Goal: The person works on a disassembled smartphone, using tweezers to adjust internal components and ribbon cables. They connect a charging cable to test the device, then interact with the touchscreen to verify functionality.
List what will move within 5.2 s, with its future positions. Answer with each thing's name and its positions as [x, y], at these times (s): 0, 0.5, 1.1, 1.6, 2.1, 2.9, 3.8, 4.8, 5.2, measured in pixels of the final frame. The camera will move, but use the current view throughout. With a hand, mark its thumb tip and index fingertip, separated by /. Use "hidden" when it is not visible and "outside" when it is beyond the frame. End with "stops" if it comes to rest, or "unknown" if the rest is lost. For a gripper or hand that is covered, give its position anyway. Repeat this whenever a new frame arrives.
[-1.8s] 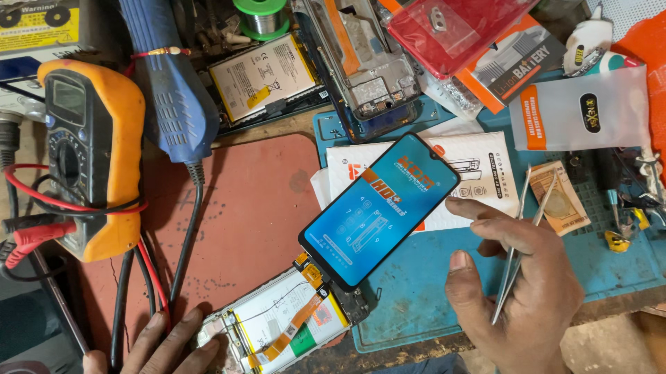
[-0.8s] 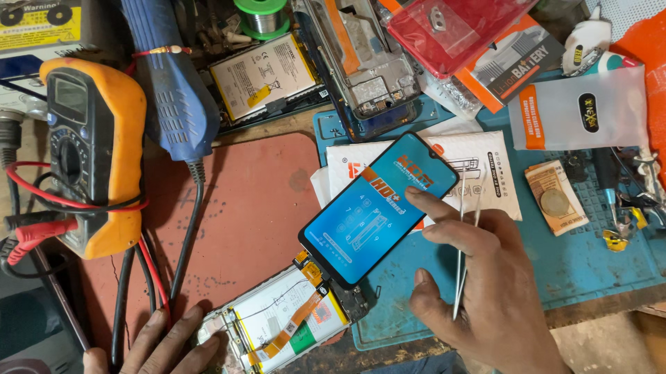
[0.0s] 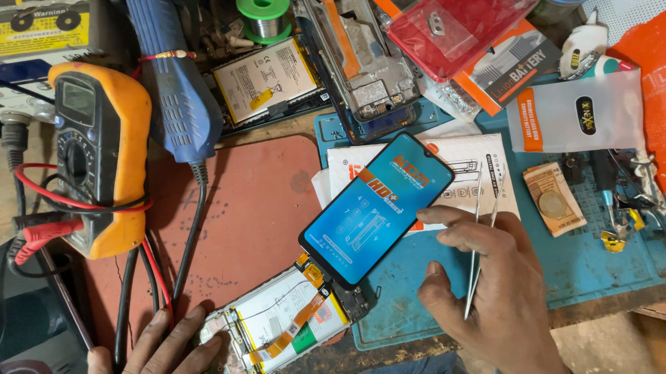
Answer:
metal tweezers: [478, 246] [485, 246] [465, 243] [482, 249] [492, 254] [488, 252] [481, 247] [481, 245] [477, 242]
left hand: [213, 359]/[210, 337] [214, 355]/[214, 334] [214, 357]/[216, 334] [212, 352]/[214, 334] [213, 357]/[218, 335] [218, 350]/[218, 334] [217, 352]/[221, 333] [239, 362]/[219, 331] [237, 353]/[222, 327]
right hand: [432, 265]/[456, 233] [436, 259]/[458, 229] [425, 261]/[442, 222] [439, 256]/[457, 228] [443, 253]/[465, 233] [442, 252]/[461, 233] [438, 255]/[456, 231] stops

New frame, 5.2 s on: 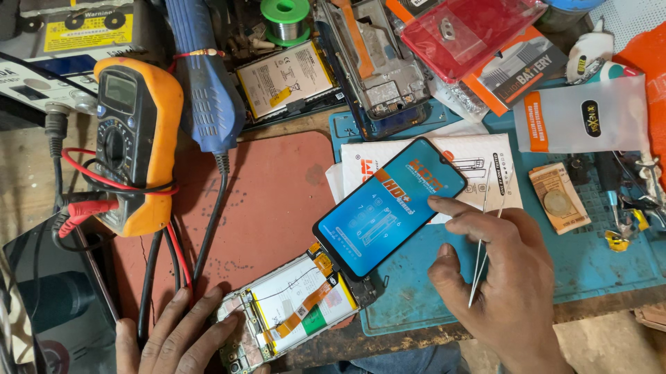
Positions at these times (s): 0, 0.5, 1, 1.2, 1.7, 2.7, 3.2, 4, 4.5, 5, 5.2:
metal tweezers: [483, 239] [486, 237] [487, 238] [486, 238] [491, 239] [454, 244] [465, 241] [373, 267] [390, 272] [434, 269] [527, 232]
left hand: [246, 342]/[232, 316] [262, 346]/[232, 318] [261, 350]/[231, 318] [257, 348]/[229, 318] [246, 337]/[232, 314] [259, 336]/[236, 319] [264, 342]/[238, 322] [253, 333]/[237, 317] [242, 328]/[233, 316] [267, 345]/[235, 318] [259, 342]/[235, 320]
right hand: [440, 248]/[461, 224] [445, 246]/[464, 223] [445, 246]/[464, 224] [445, 247]/[463, 224] [446, 248]/[466, 226] [414, 254]/[430, 224] [418, 257]/[438, 219] [346, 306]/[349, 261] [358, 297]/[364, 266] [391, 269]/[410, 247] [455, 234]/[489, 212]

